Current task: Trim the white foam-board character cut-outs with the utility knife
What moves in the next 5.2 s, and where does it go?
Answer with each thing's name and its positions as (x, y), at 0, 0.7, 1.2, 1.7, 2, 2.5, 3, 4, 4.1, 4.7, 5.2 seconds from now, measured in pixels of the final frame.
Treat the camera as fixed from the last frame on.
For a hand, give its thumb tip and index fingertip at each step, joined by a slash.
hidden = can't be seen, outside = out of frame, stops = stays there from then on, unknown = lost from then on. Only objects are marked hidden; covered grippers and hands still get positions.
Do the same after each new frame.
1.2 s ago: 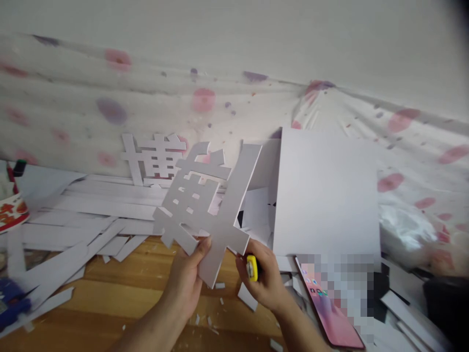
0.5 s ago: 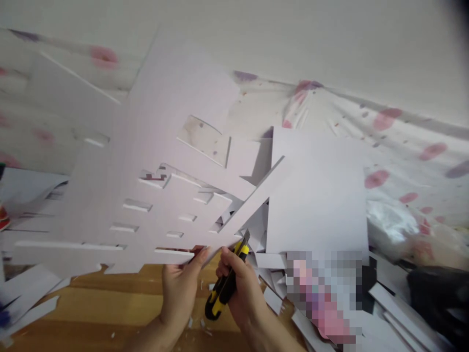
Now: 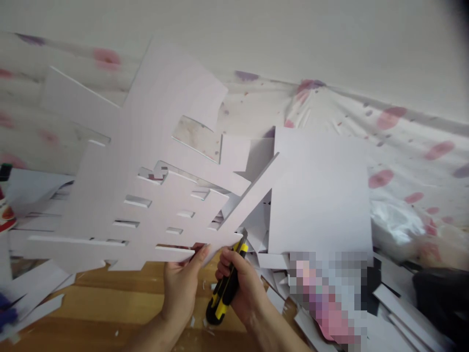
white foam-board character cut-out: (161, 186) (175, 189) (188, 185) (208, 186) (239, 188) (225, 186) (240, 194) (246, 199) (247, 199) (246, 200) (242, 198)
yellow and black utility knife: (226, 283) (241, 255) (244, 254) (239, 256) (240, 254) (231, 270) (229, 274) (233, 270) stops
left hand: (209, 244)/(203, 243) (204, 242)/(191, 245) (196, 229)/(181, 227) (198, 227)/(189, 223) (207, 238)/(213, 239) (204, 240)/(207, 235) (209, 242)/(210, 241) (213, 247)/(213, 244) stops
right hand: (225, 249)/(229, 255) (228, 247)/(239, 237) (234, 252)/(234, 232) (224, 251)/(223, 247) (228, 251)/(228, 245) (236, 275)/(225, 262) (234, 277)/(222, 271) (237, 271)/(228, 264) stops

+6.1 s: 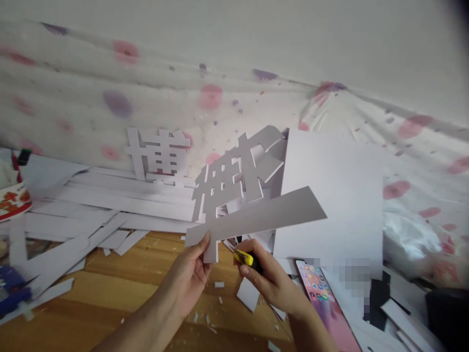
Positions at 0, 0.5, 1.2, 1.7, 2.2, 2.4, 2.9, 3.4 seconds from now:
white foam-board character cut-out: (233, 194) (225, 184) (204, 193) (203, 207) (202, 212) (199, 218) (205, 206) (202, 214)
yellow and black utility knife: (245, 258) (243, 257) (287, 243) (277, 246) (272, 249) (265, 251) stops
left hand: (208, 237)/(209, 232) (207, 231)/(208, 224) (165, 199)/(161, 197) (155, 196)/(151, 196) (154, 196)/(150, 197) (152, 196)/(146, 195) (160, 201)/(172, 200) (197, 244)/(212, 238)
right hand: (242, 266)/(238, 260) (231, 259)/(233, 260) (275, 225)/(277, 231) (264, 225)/(266, 229) (259, 231)/(260, 230) (248, 239)/(250, 234) (251, 235)/(254, 233) (253, 234)/(256, 231)

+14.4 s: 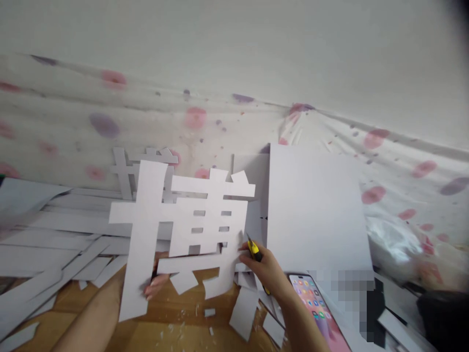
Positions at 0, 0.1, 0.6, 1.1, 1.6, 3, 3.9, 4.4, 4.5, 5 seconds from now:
white foam-board character cut-out: (189, 230) (189, 227) (211, 200) (198, 203) (207, 201) (222, 217) (225, 225) (212, 216) (214, 217) (219, 220)
yellow and black utility knife: (256, 256) (256, 253) (252, 270) (231, 277) (229, 268) (229, 317) (222, 327) (219, 280) (218, 280) (221, 292)
right hand: (241, 255)/(241, 248) (242, 254)/(242, 249) (239, 247)/(240, 247) (214, 268)/(217, 266) (221, 273)/(229, 269) (214, 267)/(213, 277) (210, 272)/(205, 277) (216, 278)/(216, 279) stops

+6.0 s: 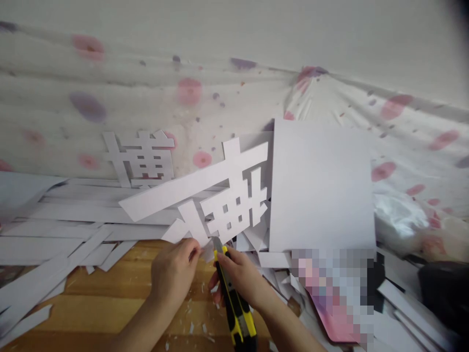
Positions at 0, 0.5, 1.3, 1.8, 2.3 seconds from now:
white foam-board character cut-out: (213, 198) (213, 199) (199, 192) (210, 189) (230, 191)
yellow and black utility knife: (234, 298) (232, 299) (238, 263) (259, 248) (273, 244)
left hand: (195, 248)/(195, 255) (195, 248)/(196, 255) (198, 241)/(189, 246) (199, 242)/(185, 239) (200, 247)/(191, 231)
right hand: (214, 252)/(213, 260) (214, 254)/(211, 259) (226, 250)/(229, 258) (244, 231)/(253, 236) (262, 221)/(270, 228)

